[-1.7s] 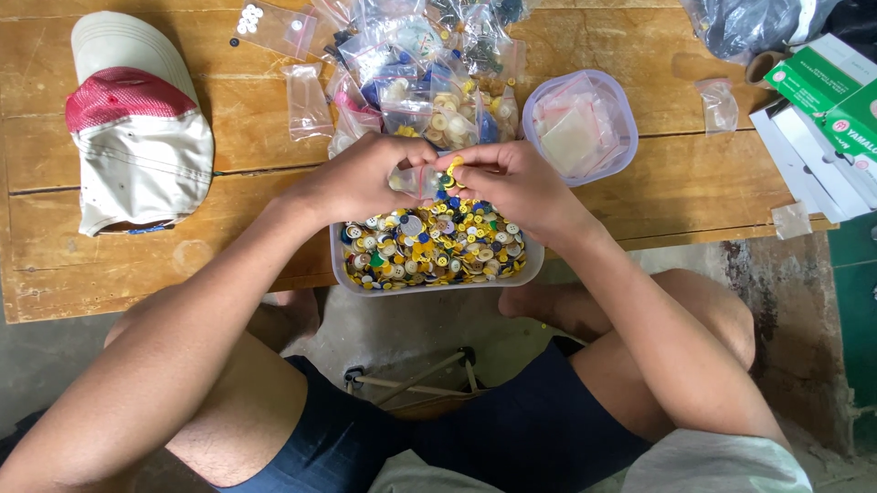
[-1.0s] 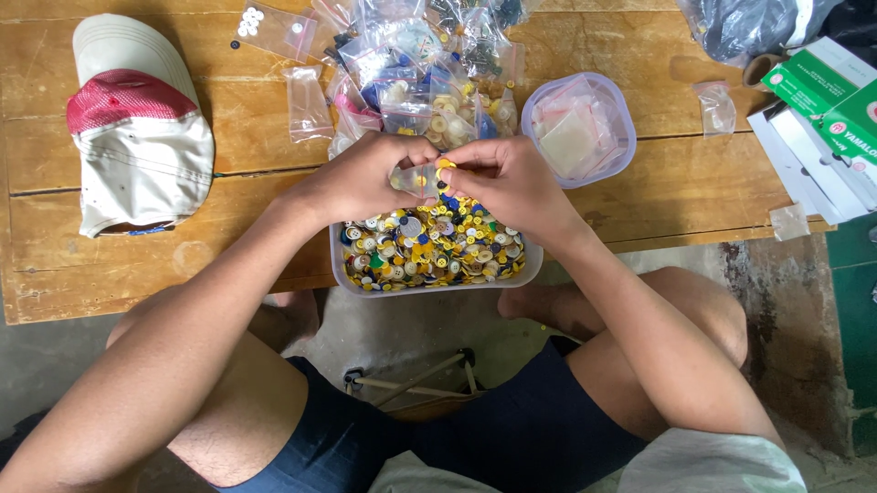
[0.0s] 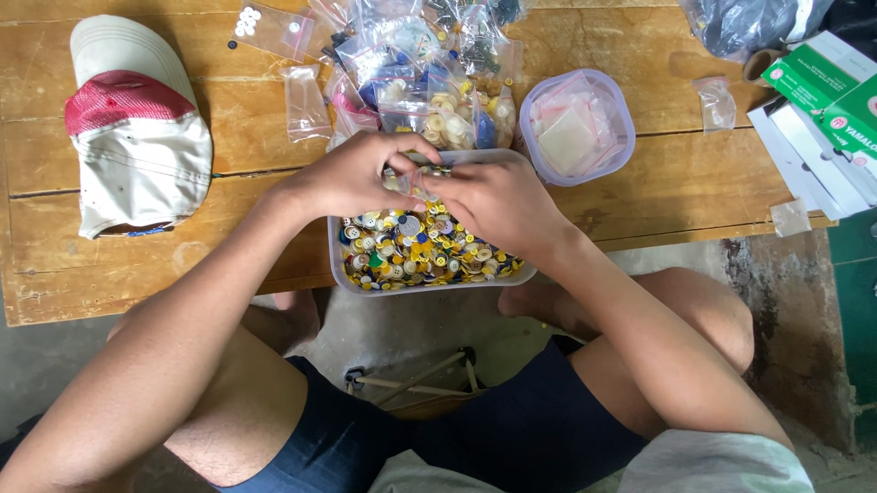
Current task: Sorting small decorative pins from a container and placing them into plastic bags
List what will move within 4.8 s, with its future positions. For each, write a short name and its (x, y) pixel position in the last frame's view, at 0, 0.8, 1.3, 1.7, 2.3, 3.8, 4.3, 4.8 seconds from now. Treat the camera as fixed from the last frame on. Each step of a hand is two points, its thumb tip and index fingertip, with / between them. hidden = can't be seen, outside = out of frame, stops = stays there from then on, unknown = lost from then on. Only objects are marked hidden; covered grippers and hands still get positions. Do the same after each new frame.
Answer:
small clear zip bag: (408, 183) (407, 161) (413, 164) (423, 174) (412, 142) (426, 174) (430, 172) (421, 152)
small yellow button: hidden hidden (468, 167) (435, 174) hidden hidden hidden hidden
left hand: (421, 212)/(441, 165) (415, 184)/(430, 175) (432, 193)/(435, 167) (444, 204)/(448, 171) (442, 163)/(412, 121) (441, 202)/(446, 158) (447, 202)/(451, 155) (450, 179)/(445, 119)
right hand: (440, 184)/(414, 181) (452, 179)/(453, 168) (475, 170)/(453, 140) (448, 177)/(441, 139) (476, 211)/(450, 204) (452, 169)/(442, 154) (454, 161)/(442, 140) (471, 180)/(456, 169)

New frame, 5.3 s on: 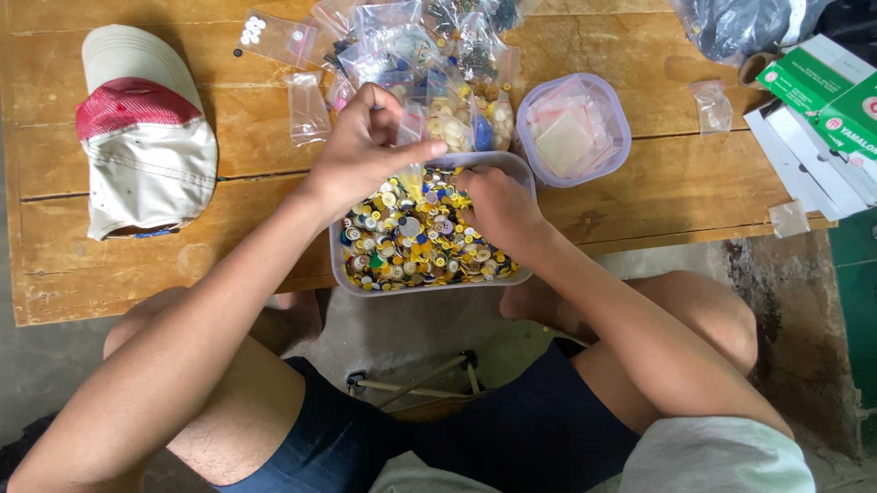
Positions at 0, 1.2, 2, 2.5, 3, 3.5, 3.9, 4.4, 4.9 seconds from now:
left hand: (438, 147)/(400, 119) (410, 111)/(403, 100) (426, 154)/(419, 123) (430, 178)/(439, 159) (417, 175)/(419, 171) (408, 174)/(409, 168) (416, 168)/(410, 177) (415, 177)/(413, 180) (425, 165)/(429, 164)
right hand: (464, 217)/(461, 187) (480, 193)/(479, 201) (453, 196)/(452, 192) (450, 187)/(442, 174) (467, 198)/(458, 192) (466, 206)/(471, 199) (465, 205)/(465, 199) (462, 225)/(457, 213) (452, 185)/(442, 178)

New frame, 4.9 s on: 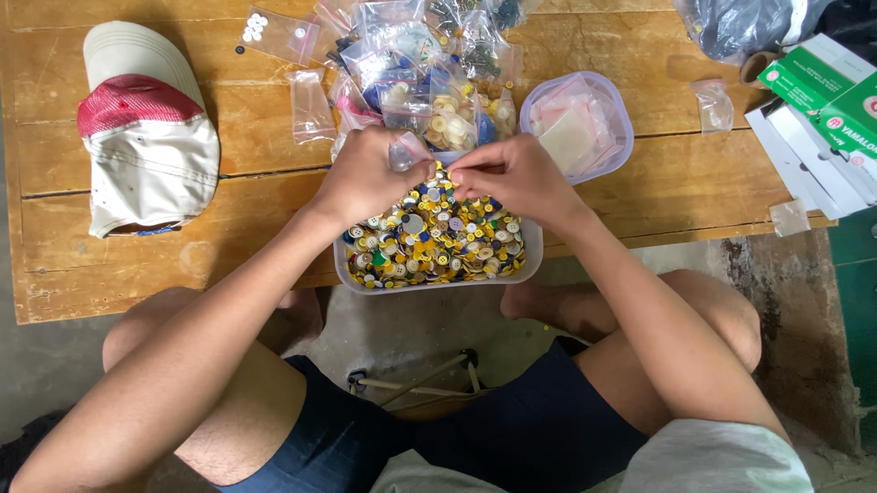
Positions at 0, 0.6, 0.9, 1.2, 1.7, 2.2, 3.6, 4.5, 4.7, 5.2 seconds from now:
small clear zip bag: (408, 153) (424, 144) (435, 161) (438, 169) (436, 166) (408, 136) (405, 185) (406, 182) (410, 182) (412, 173)
small yellow button: hidden (461, 152) (476, 127) (454, 159) hidden hidden hidden hidden hidden hidden
left hand: (430, 162)/(434, 161) (457, 165)/(463, 156) (456, 167)/(459, 152) (471, 189)/(468, 162) (465, 189)/(471, 140) (428, 123)/(434, 136) (417, 203)/(402, 192) (423, 205)/(415, 175) (421, 204)/(419, 171) (415, 192)/(420, 169)
right hand: (457, 182)/(447, 175) (468, 160)/(459, 149) (482, 135)/(474, 119) (465, 162)/(449, 152) (478, 139)/(452, 123) (457, 219)/(447, 214) (450, 222)/(437, 214) (441, 208)/(425, 198) (439, 210)/(426, 198) (435, 203)/(426, 191)

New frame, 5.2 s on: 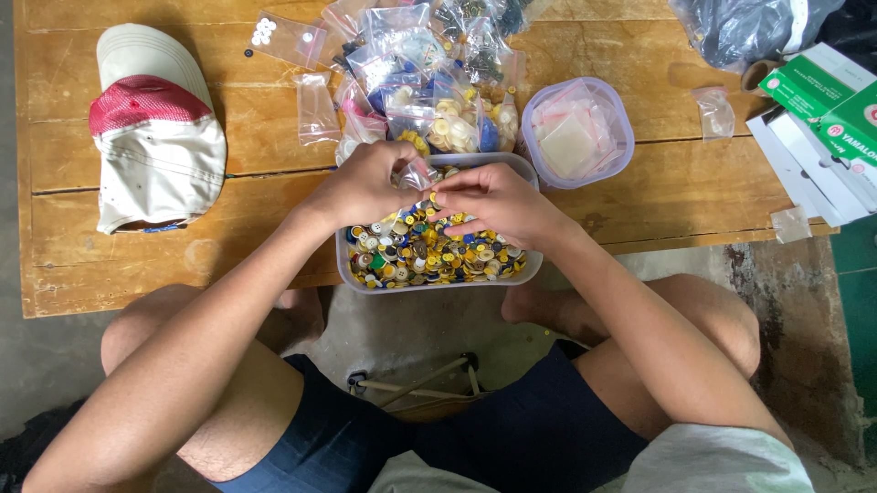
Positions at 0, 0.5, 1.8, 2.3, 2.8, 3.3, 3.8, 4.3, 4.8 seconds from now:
small clear zip bag: (414, 174) (413, 168) (422, 190) (421, 189) (427, 188) (430, 173) (403, 143) (411, 144) (402, 134)
small yellow button: (434, 196) (438, 186) (451, 177) (444, 176) hidden hidden hidden hidden hidden
left hand: (416, 193)/(422, 170) (420, 192)/(424, 166) (431, 216)/(435, 183) (432, 211)/(438, 178) (443, 212)/(440, 181) (446, 188)/(433, 162) (406, 108)/(411, 127) (438, 127)/(420, 120) (442, 132)/(408, 113)
right hand: (436, 203)/(427, 192) (444, 194)/(437, 182) (462, 183)/(453, 173) (454, 181)/(442, 170) (448, 182)/(435, 171) (466, 150)/(455, 142) (451, 221)/(446, 199) (370, 262)/(409, 204) (396, 243)/(391, 222)

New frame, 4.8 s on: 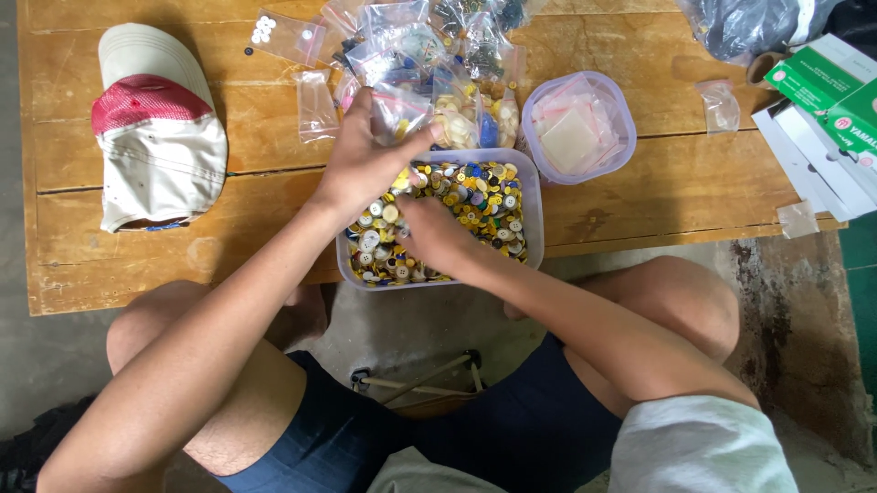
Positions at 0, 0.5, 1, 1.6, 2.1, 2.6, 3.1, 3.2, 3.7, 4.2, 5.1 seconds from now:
small clear zip bag: (400, 130) (401, 142) (401, 146) (410, 182) (405, 174) (402, 168) (403, 168) (402, 166) (400, 163) (402, 160) (406, 177)
left hand: (441, 127)/(407, 109) (434, 146)/(405, 122) (425, 140)/(409, 139) (433, 188)/(428, 175) (428, 191)/(422, 168) (430, 182)/(425, 163) (428, 186)/(423, 166) (428, 184)/(420, 164) (428, 179)/(418, 161) (429, 175)/(413, 154) (425, 190)/(425, 171)
right hand: (397, 240)/(391, 220) (449, 202)/(444, 196) (461, 205)/(441, 188) (455, 203)/(433, 182) (453, 199)/(434, 171) (447, 190)/(434, 172) (460, 192)/(433, 172) (454, 194)/(432, 172) (446, 187)/(428, 169) (460, 184)/(429, 154) (462, 204)/(464, 201)

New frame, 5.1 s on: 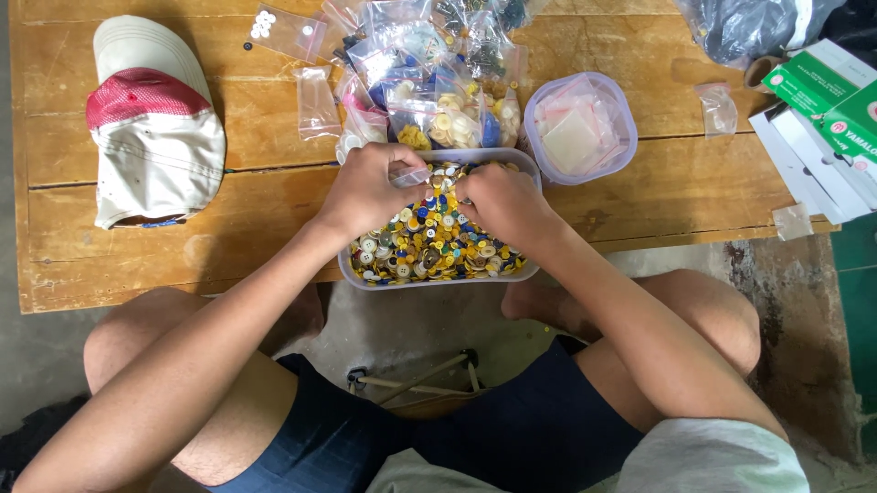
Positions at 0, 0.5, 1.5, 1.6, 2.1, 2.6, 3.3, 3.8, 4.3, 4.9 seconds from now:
small clear zip bag: (410, 175) (411, 180) (412, 163) (411, 165) (422, 168) (418, 157) (407, 149) (422, 174) (420, 168) (435, 158)
small yellow button: hidden hidden (447, 177) (447, 176) (448, 171) (462, 150) (455, 160) (445, 157) hidden hidden
left hand: (429, 188)/(429, 169) (427, 198)/(429, 176) (434, 176)/(430, 158) (439, 173)/(434, 157) (444, 181)/(450, 144) (440, 169)/(439, 145) (437, 160)/(441, 132) (453, 199)/(446, 176) (453, 194)/(450, 164) (433, 188)/(438, 145)
right hand: (464, 203)/(466, 199) (458, 214)/(457, 208) (451, 186)/(438, 171) (445, 186)/(435, 170) (456, 171)/(441, 162) (468, 161)/(452, 138) (456, 162)/(445, 149) (452, 155)/(440, 144) (442, 174)/(422, 161) (463, 144)/(450, 130)

